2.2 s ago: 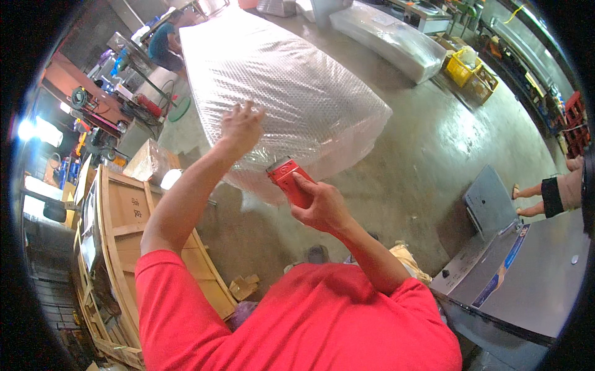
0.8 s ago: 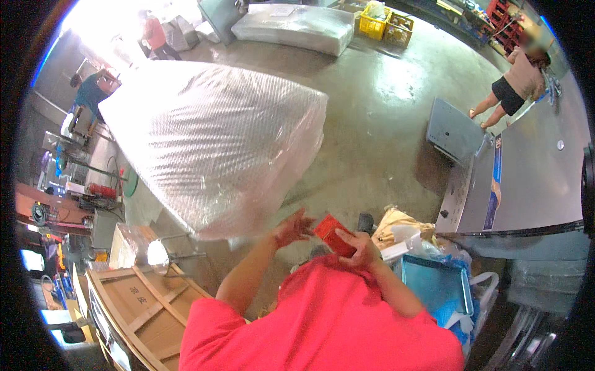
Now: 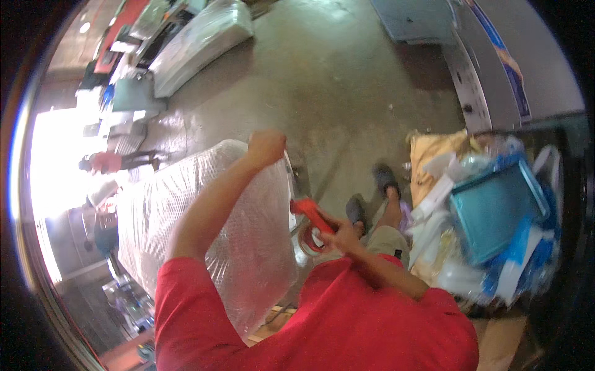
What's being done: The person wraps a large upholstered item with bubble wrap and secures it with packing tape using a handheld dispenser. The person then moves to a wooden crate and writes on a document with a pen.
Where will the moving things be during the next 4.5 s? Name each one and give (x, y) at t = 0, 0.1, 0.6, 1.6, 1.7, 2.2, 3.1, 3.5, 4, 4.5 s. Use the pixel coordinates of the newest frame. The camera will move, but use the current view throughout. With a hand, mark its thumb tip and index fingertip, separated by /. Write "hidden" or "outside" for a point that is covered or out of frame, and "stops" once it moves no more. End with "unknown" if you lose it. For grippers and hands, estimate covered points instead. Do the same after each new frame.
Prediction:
red packing tape dispenser: (313, 219) (291, 209) (308, 285) (301, 270) (301, 269) (273, 209) (305, 290) (290, 202) (301, 271) (305, 225)
left hand: (282, 146)/(275, 146) (271, 139)/(268, 134) (279, 277)/(286, 260) (294, 233)/(299, 239) (295, 235)/(299, 240) (258, 136)/(259, 126) (276, 317)/(277, 300) (181, 311)/(187, 301) (185, 317)/(189, 310) (196, 301)/(202, 304)
right hand: (317, 235)/(316, 209) (298, 219)/(296, 201) (318, 296)/(308, 281) (303, 293)/(307, 270) (302, 293)/(306, 270) (280, 217)/(277, 198) (298, 310)/(295, 297) (280, 216)/(304, 193) (300, 281)/(314, 260) (300, 234)/(306, 214)

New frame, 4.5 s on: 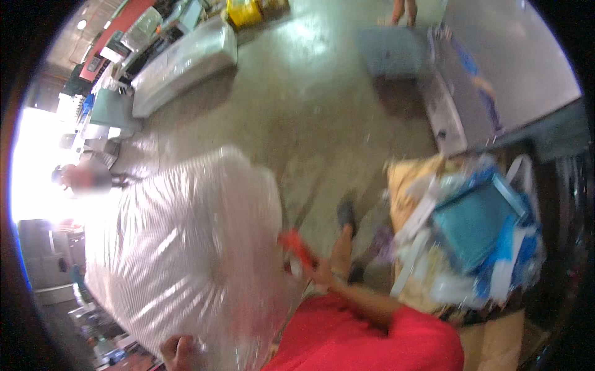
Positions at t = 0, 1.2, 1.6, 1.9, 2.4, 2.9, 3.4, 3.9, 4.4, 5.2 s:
red packing tape dispenser: (297, 249) (199, 83) (165, 128) (148, 145) (165, 187) (179, 172) (163, 152) (141, 155) (101, 168) (89, 227)
left hand: (182, 335)/(188, 339) (169, 139)/(181, 149) (160, 150)/(169, 142) (155, 165)/(158, 167) (150, 194)/(138, 199) (193, 196)/(180, 204) (147, 192)/(152, 207) (128, 179)/(133, 190) (103, 183)/(106, 179) (84, 226)/(88, 229)
right hand: (294, 259)/(297, 238) (208, 83)/(190, 82) (178, 111)/(156, 128) (161, 128)/(139, 143) (173, 171)/(162, 191) (184, 173)/(185, 177) (168, 142)/(164, 151) (148, 146)/(138, 155) (105, 156)/(97, 169) (88, 219)/(86, 230)

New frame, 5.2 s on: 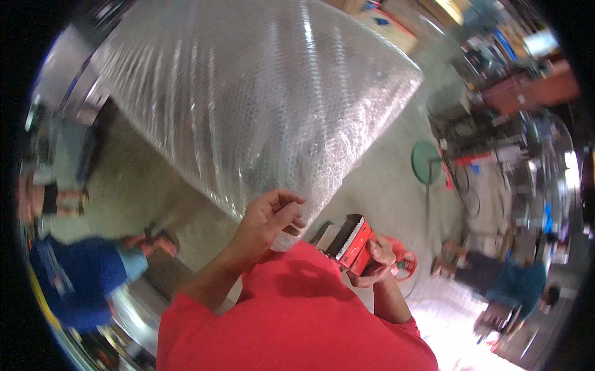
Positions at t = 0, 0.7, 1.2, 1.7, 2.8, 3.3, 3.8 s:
red packing tape dispenser: (351, 245) (347, 239) (329, 229) (334, 227) (374, 209) (374, 198) (370, 195)
left hand: (296, 209)/(304, 204) (316, 226)/(326, 226) (257, 176)/(253, 173) (311, 229)/(318, 205) (326, 162)/(319, 164) (347, 197)/(352, 168) (333, 211)/(325, 194)
right hand: (345, 273)/(360, 240) (368, 259)/(356, 238) (343, 256)/(334, 218) (341, 248)/(334, 221) (380, 234)/(378, 200) (379, 222)/(374, 191) (375, 216)/(371, 199)

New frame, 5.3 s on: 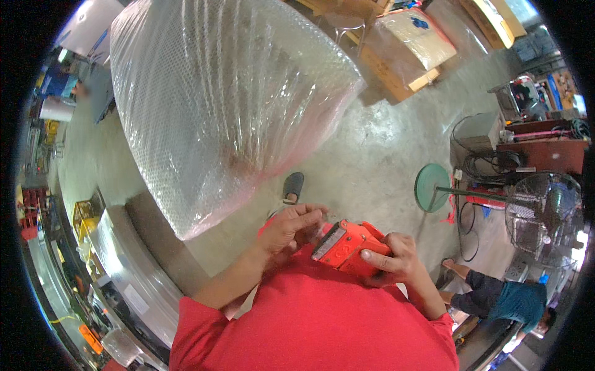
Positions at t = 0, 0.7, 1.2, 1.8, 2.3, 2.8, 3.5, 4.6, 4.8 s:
red packing tape dispenser: (351, 249) (345, 173) (353, 195) (329, 220) (298, 169) (243, 211) hidden (285, 218) (288, 204)
left hand: (313, 210)/(326, 211) (304, 149)/(310, 115) (301, 151)/(309, 134) (318, 179)/(314, 184) (313, 103)/(315, 97) (270, 153)/(285, 137) (184, 214)/(194, 201) (292, 185)/(284, 191) (338, 140)/(334, 135)
right hand: (362, 275)/(359, 257) (348, 200)/(348, 169) (345, 219)/(346, 204) (318, 245)/(338, 219) (290, 186)/(305, 159) (240, 226)/(243, 200) (201, 249)/(199, 233) (265, 241)/(295, 221) (273, 219)/(298, 199)

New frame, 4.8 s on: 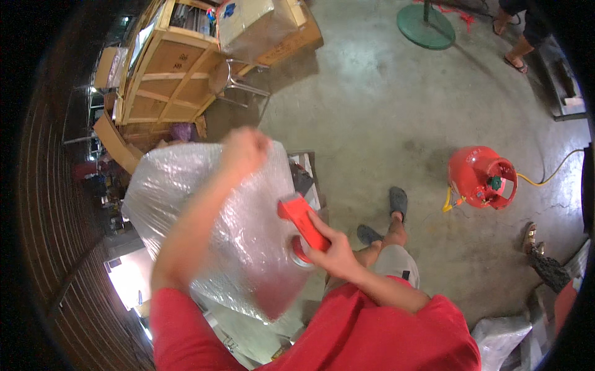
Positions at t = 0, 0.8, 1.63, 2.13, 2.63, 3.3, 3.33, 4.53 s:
red packing tape dispenser: (303, 224) (319, 318) (319, 268) (282, 200) (316, 289) (306, 266) (307, 251) (293, 138)
left hand: (269, 141)/(267, 142) (289, 310)/(295, 288) (300, 228)/(302, 230) (249, 130)/(239, 125) (294, 270)/(285, 255) (252, 299)/(251, 294) (254, 301)/(252, 295) (276, 319)/(271, 316)
right hand: (304, 248)/(309, 209) (324, 331)/(314, 309) (328, 289)/(326, 260) (290, 208)/(287, 191) (314, 291)/(305, 268) (307, 282)/(331, 255) (300, 266)/(323, 237) (293, 164)/(309, 132)

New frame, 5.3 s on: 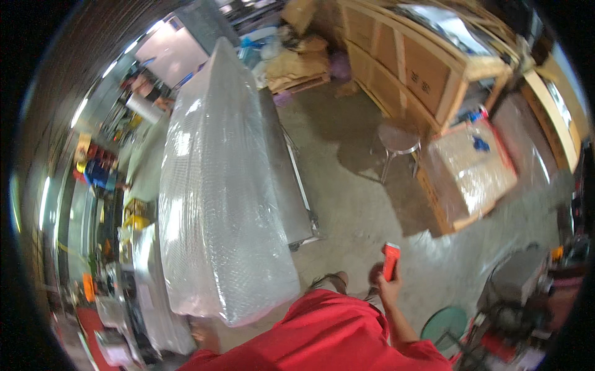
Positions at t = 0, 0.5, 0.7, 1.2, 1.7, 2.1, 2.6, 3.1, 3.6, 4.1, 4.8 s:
red packing tape dispenser: (390, 262) (388, 174) (387, 123) (456, 45) (389, 102) (399, 225) (343, 273) (304, 320) (304, 348) (299, 340) (206, 300)
left hand: (210, 317)/(209, 319) (348, 232)/(348, 234) (341, 175)/(341, 178) (348, 180)/(348, 181) (369, 153)/(375, 158) (372, 247)/(377, 236) (339, 290)/(341, 282) (299, 330)/(303, 320) (299, 351)/(303, 339) (269, 348)/(271, 348) (236, 276)/(214, 260)
right hand: (379, 274)/(396, 257) (389, 194)/(399, 166) (394, 145)/(400, 115) (456, 56)/(453, 43) (404, 106)/(382, 88) (414, 211)/(385, 222) (367, 258)/(335, 270) (330, 312)/(295, 319) (327, 349)/(293, 345) (335, 347)/(294, 337) (214, 327)/(221, 301)

